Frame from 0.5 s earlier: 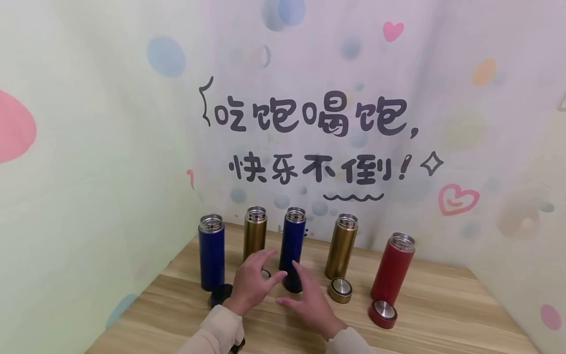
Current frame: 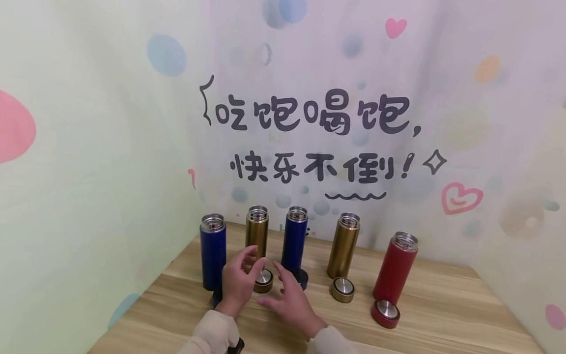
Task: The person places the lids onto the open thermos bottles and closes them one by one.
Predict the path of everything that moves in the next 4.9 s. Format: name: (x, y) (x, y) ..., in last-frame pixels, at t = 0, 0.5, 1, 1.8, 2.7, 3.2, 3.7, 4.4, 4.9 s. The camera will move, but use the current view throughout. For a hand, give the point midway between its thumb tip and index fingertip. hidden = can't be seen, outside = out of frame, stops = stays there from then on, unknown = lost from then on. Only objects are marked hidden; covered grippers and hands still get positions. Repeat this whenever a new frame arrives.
blue thermos bottle: (213, 253) (213, 253) (213, 253) (215, 250) (215, 251) (214, 251) (215, 253) (223, 259) (232, 264)
blue thermos lid with black top: (218, 298) (218, 298) (218, 298) (228, 294) (227, 295) (228, 299) (236, 307) (267, 309) (293, 307)
left hand: (259, 252) (235, 250) (218, 250) (207, 240) (212, 241) (212, 241) (213, 242) (222, 249) (231, 252)
right hand: (264, 278) (241, 285) (232, 292) (222, 292) (224, 298) (227, 300) (235, 305) (263, 305) (289, 301)

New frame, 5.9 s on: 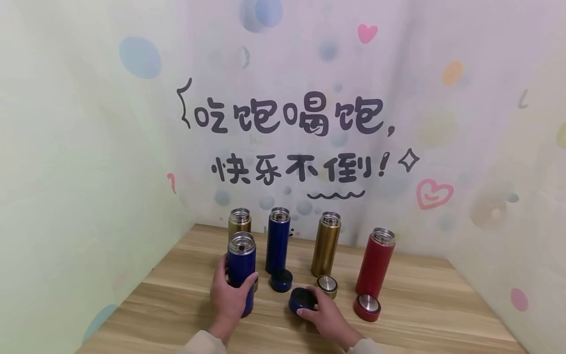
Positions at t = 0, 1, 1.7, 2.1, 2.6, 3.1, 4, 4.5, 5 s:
blue thermos bottle: (241, 272) (270, 270) stops
blue thermos lid with black top: (302, 301) (314, 299) (314, 296) (311, 278) (303, 252) (291, 236) (276, 232) stops
left hand: (242, 262) (270, 259) stops
right hand: (300, 297) (310, 297) (312, 293) (310, 275) (304, 250) (291, 233) (277, 225) (273, 229) (274, 230)

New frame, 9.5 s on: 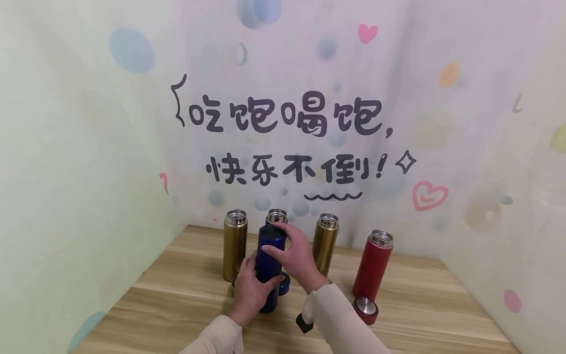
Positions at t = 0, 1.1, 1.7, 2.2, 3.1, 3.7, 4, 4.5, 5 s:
left hand: (270, 261) (270, 258) (268, 248) stops

